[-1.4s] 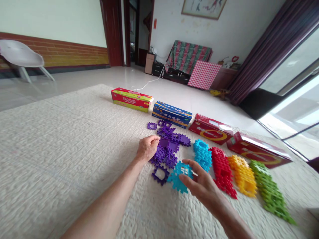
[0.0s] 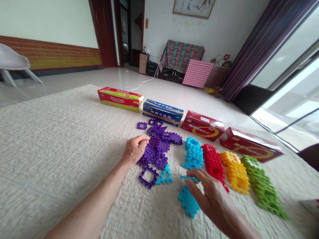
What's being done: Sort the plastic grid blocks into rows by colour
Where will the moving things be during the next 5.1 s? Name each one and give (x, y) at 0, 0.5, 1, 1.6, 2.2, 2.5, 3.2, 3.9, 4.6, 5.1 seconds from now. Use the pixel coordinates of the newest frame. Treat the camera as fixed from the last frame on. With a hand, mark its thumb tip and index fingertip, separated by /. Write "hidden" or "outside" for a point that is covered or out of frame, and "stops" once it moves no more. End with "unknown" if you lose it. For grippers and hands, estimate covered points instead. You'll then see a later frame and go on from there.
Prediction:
light blue square block with window grid: (189, 178) (194, 169) (169, 177) stops
light blue solid square block: (189, 201) (189, 201) (189, 201) (189, 201) (189, 201) (189, 201) (189, 199) (196, 171) (193, 166) (195, 165)
light blue triangle block with arch: (191, 165) (191, 165) (191, 165) (191, 165) (190, 166) (183, 168) (174, 179) stops
right hand: (188, 179)/(185, 179) (200, 173)/(197, 168) (189, 174)/(187, 170) (196, 171)/(196, 162) (196, 172)/(195, 170) (190, 172)/(190, 170) (190, 209)/(187, 185) (194, 179)/(195, 162) (190, 173)/(187, 163) (172, 186)/(171, 168)

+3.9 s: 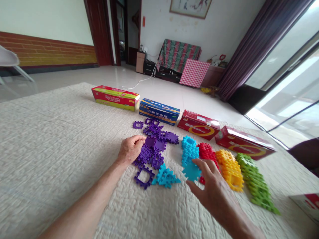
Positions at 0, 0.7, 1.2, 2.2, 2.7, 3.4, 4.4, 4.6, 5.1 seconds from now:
light blue square block with window grid: (165, 176) (165, 176) (165, 176) (165, 176) (165, 176) (163, 187) (173, 177) (182, 166) (191, 169)
light blue triangle block with arch: (170, 178) (170, 178) (170, 178) (169, 181) (171, 187) (169, 196) (179, 198) stops
right hand: (190, 178)/(191, 161) (185, 173)/(182, 162) (168, 186)/(167, 168) (165, 185)/(166, 168) (166, 195)/(165, 174) (163, 202)/(163, 182) (180, 181)/(180, 186) (188, 173)/(186, 168) (197, 175)/(196, 174)

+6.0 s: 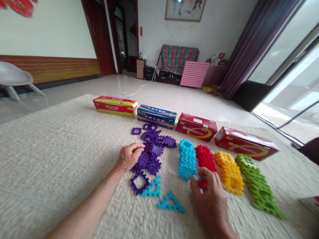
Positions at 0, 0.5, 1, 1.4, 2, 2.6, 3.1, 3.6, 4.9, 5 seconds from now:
light blue triangle block with arch: (170, 202) (168, 203) (173, 196) (192, 180) (184, 177) stops
light blue triangle block: (154, 189) (154, 189) (154, 189) (154, 189) (154, 189) (163, 201) (167, 203) (183, 180) (186, 183) (186, 183)
right hand: (195, 175)/(198, 170) (176, 202)/(172, 198) (176, 201)/(172, 191) (189, 180)/(188, 176) (170, 201)/(158, 190) (174, 209)/(163, 211) (169, 211)/(161, 196) (187, 186)/(179, 173) (158, 148)/(158, 140) (158, 146)/(160, 139)

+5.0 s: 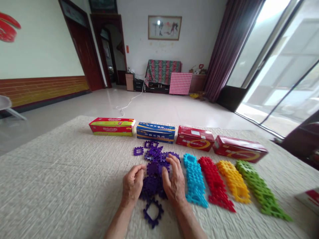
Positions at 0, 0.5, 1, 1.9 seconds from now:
pile of purple grid blocks: (155, 171) (155, 171) (155, 171) (149, 174)
left hand: (142, 168)/(146, 166) (141, 166)/(144, 164) (142, 166)/(145, 163) (134, 166)/(139, 157)
right hand: (166, 166)/(166, 158) (161, 151)/(163, 145) (162, 149)/(165, 149) (161, 166)/(158, 160)

